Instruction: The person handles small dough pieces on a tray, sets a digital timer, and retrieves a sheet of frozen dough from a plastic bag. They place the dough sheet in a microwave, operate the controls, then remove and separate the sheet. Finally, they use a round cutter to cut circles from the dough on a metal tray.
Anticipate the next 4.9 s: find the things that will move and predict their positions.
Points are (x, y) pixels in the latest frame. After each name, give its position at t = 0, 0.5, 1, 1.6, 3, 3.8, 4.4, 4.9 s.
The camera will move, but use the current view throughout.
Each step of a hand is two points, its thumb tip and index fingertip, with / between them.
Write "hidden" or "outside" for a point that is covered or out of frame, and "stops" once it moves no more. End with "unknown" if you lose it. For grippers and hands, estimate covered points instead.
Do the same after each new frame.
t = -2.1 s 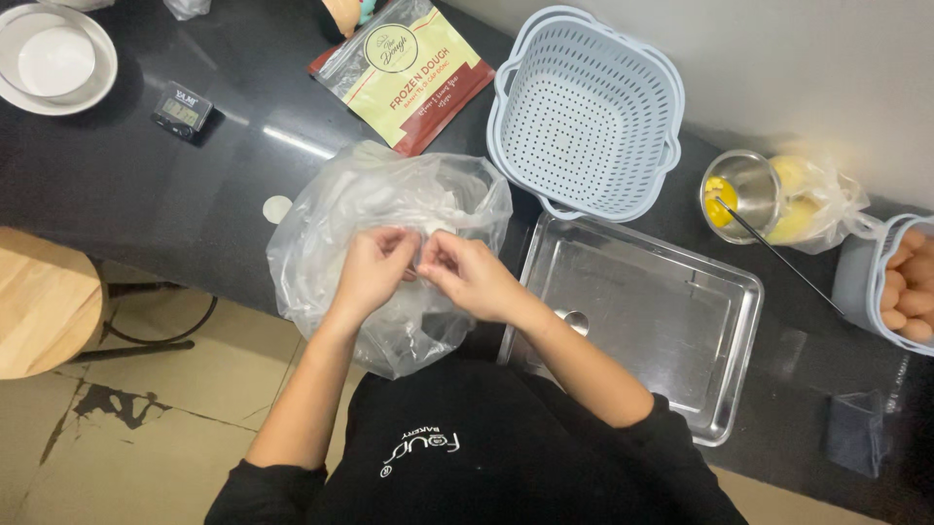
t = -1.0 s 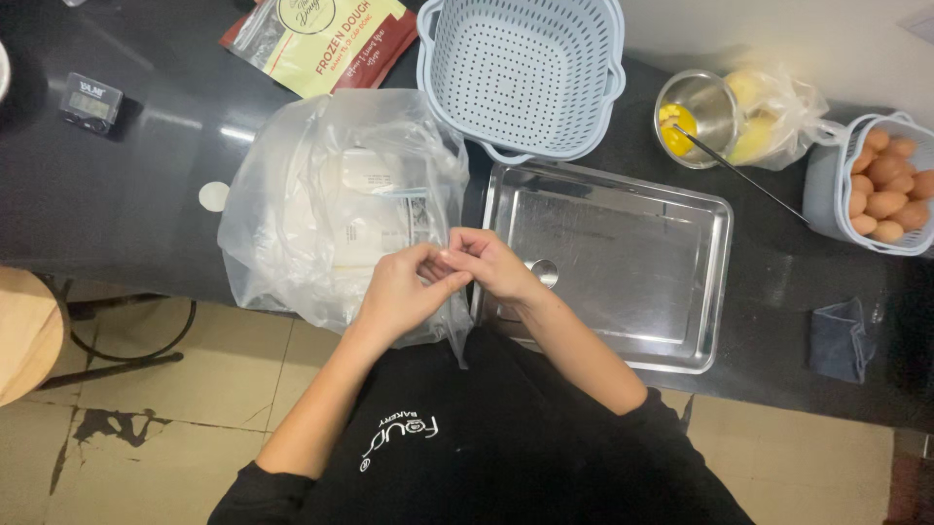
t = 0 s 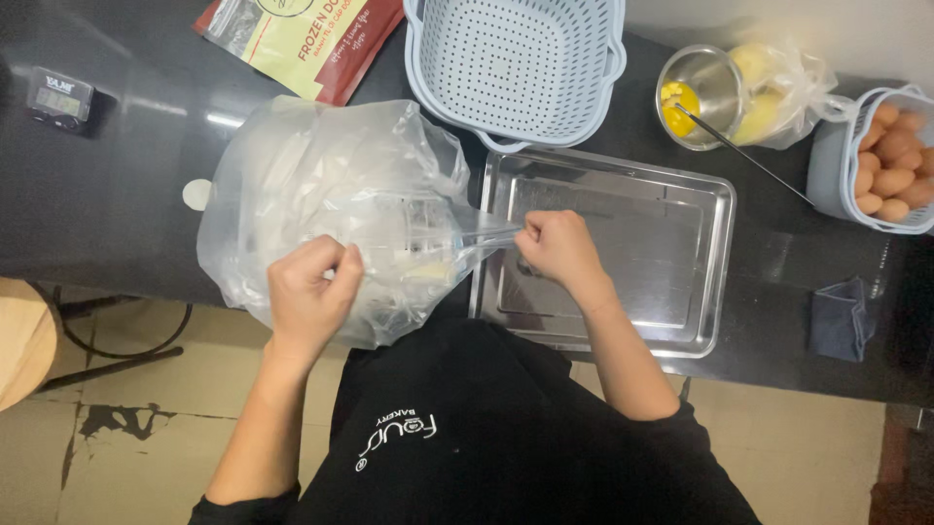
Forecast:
large clear plastic bag: (343, 222) (344, 212) (342, 227) (341, 231) (287, 210) stops
pale yellow dough sheet: hidden hidden hidden hidden (466, 204) (461, 182) (474, 183) (491, 186)
left hand: (356, 244)/(343, 267) (492, 290)/(479, 292) (320, 231)/(313, 219) (317, 220)/(304, 215) (412, 228)/(422, 211) (415, 229)/(417, 201) (406, 227)/(422, 201) (435, 262)/(439, 240)
right hand: (517, 229)/(534, 238) (426, 233)/(445, 185) (428, 230)/(419, 211) (411, 245)/(404, 229) (559, 180)/(540, 153) (580, 182)/(540, 166) (567, 204)/(533, 179) (553, 228)/(552, 194)

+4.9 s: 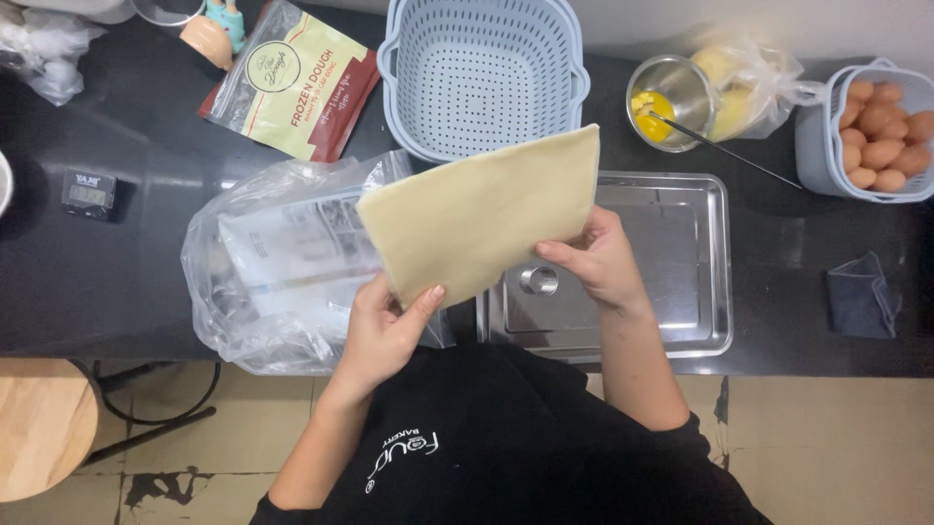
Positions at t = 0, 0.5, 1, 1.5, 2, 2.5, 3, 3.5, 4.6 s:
pale yellow dough sheet: (482, 213) (507, 245) (600, 278) (590, 253) (495, 371) (382, 464) outside outside outside
round metal cutter: (540, 280) (537, 286) (563, 282) (593, 279) (626, 275) (626, 275) hidden hidden hidden
left hand: (439, 292)/(440, 270) (465, 299)/(458, 287) (550, 335)/(574, 323) (551, 364)/(542, 325) (473, 421)/(478, 382) (328, 498)/(334, 457) outside outside outside
right hand: (546, 244)/(541, 212) (533, 300)/(535, 265) (603, 277)/(605, 257) (605, 276)/(577, 240) (537, 337)/(491, 318) (407, 421)/(389, 402) outside outside outside

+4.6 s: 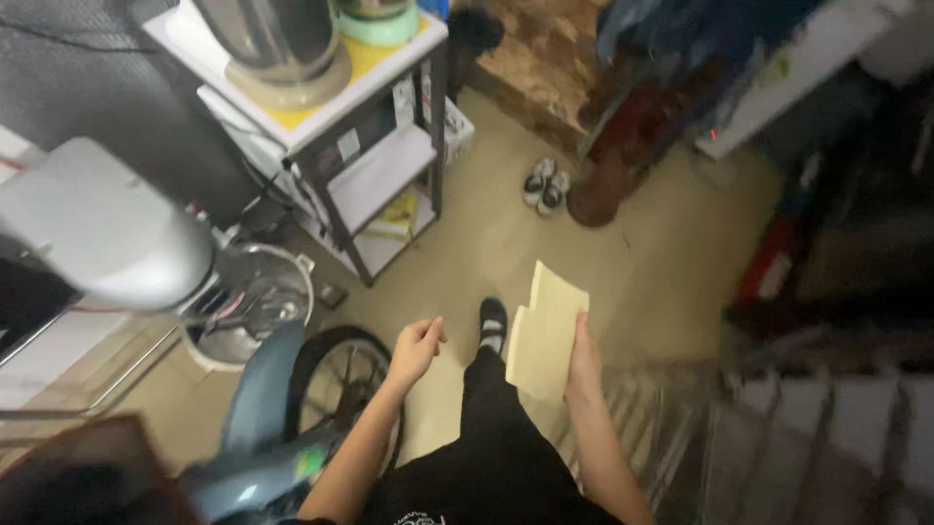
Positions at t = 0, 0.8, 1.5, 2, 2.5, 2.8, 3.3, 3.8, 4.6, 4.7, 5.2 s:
pale yellow dough sheet: (546, 334) (498, 200) (480, 196) (358, 164) (319, 136) hidden hidden hidden hidden hidden hidden
black and white microwave door: (358, 143) (327, 168) (321, 161) (361, 183) (360, 166) (332, 151) (330, 148) (344, 144) stops
left hand: (437, 320)/(439, 341) (390, 158)/(389, 143) (411, 179)/(408, 168) (426, 259)/(428, 250) (423, 217)/(425, 202) (398, 156)/(400, 139) (386, 154)/(389, 140) (378, 196)/(372, 187) (372, 195)/(361, 189) stops
right hand: (581, 316)/(552, 309) (514, 190)/(500, 194) (495, 185)/(480, 189) (371, 151)/(361, 152) (409, 131)/(399, 137) (427, 161)/(417, 158) (397, 128)/(411, 107) (393, 116)/(406, 113) (400, 160)/(401, 152) stops

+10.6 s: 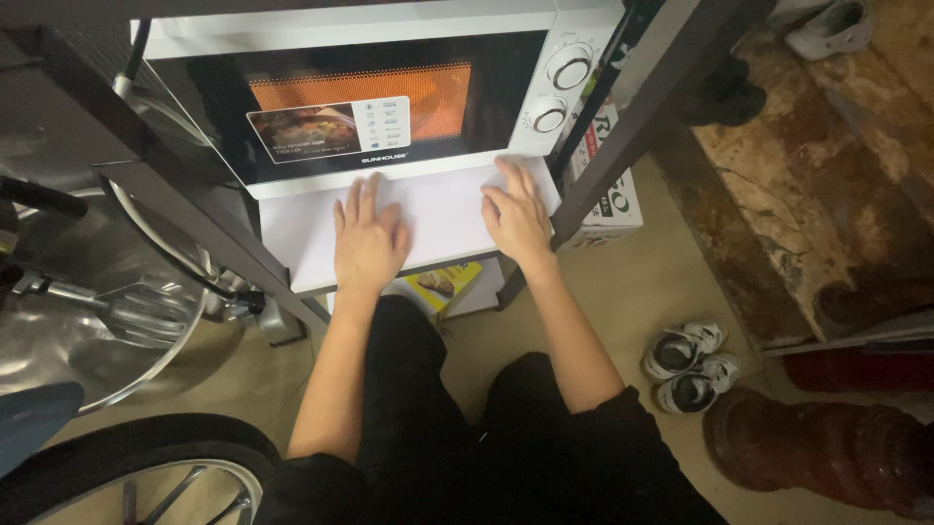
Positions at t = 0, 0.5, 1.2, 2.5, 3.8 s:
right hand: (486, 204)/(484, 190) (489, 203)/(484, 192) (488, 203)/(488, 179) (491, 203)/(487, 194) (495, 202)/(527, 154)

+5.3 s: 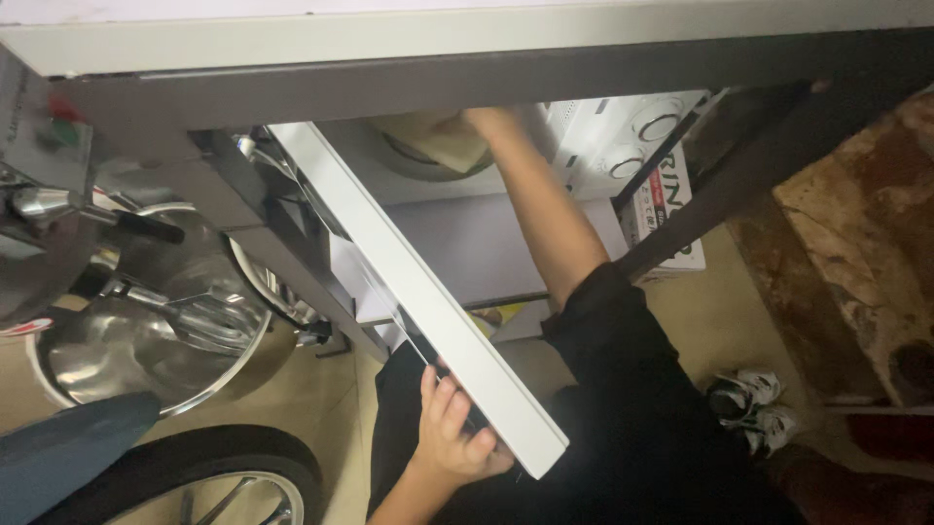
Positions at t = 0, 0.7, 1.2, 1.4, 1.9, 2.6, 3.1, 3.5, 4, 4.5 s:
pale yellow dough sheet: (435, 141) (437, 130) (447, 126) hidden hidden hidden hidden hidden hidden hidden
black and white microwave door: (416, 299) (415, 292) (433, 219) (420, 183) (418, 147) (418, 147) (420, 145) (411, 142) stops
left hand: (513, 423)/(499, 420) (513, 419)/(490, 416) (537, 357)/(524, 317) (513, 325)/(516, 273) (490, 314)/(483, 266) (496, 311)/(481, 261) (510, 267)/(477, 216) (504, 269)/(484, 230) (471, 264)/(459, 236) (472, 262)/(455, 225)
right hand: (419, 92)/(442, 48) (441, 74)/(446, 46) (574, 222)/(551, 213) (597, 245)/(595, 229) (622, 134)/(671, 106) (614, 142)/(655, 136) (530, 208)/(583, 185) (529, 234)/(552, 208) (571, 213)/(601, 183) (552, 225)/(570, 192)

